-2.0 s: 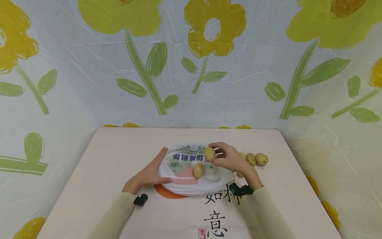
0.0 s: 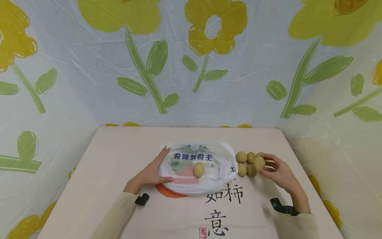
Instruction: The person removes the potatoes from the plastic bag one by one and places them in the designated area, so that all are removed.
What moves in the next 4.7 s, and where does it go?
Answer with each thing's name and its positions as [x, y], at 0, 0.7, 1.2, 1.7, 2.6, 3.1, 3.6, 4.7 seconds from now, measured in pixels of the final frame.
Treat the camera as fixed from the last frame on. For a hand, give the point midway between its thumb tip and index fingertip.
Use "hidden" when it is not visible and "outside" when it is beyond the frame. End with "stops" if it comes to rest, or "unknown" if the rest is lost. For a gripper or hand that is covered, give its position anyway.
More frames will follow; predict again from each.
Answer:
small yellow potato: [260, 163] [264, 168] [262, 172] stops
right hand: [260, 164] [265, 168] [264, 172] [263, 172] [264, 173] [265, 173] [265, 172] [254, 153]

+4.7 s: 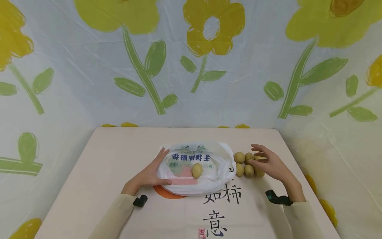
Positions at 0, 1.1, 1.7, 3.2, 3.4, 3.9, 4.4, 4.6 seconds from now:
small yellow potato: [197, 171] [197, 171] [197, 171] [190, 167] stops
right hand: [252, 153] [208, 148] [192, 154] [188, 166] [189, 167] stops

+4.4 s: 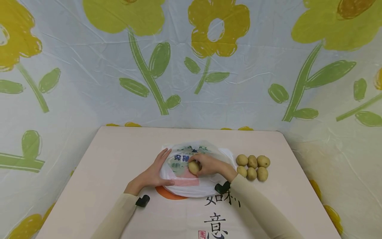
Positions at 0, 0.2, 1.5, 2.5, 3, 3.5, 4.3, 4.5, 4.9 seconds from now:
small yellow potato: [194, 167] [194, 167] [198, 158] [215, 157] [239, 154] [259, 157] [275, 168] [277, 169] [278, 172]
right hand: [193, 170] [193, 170] [198, 160] [216, 158] [240, 156] [260, 159] [276, 169] [278, 170] [279, 173]

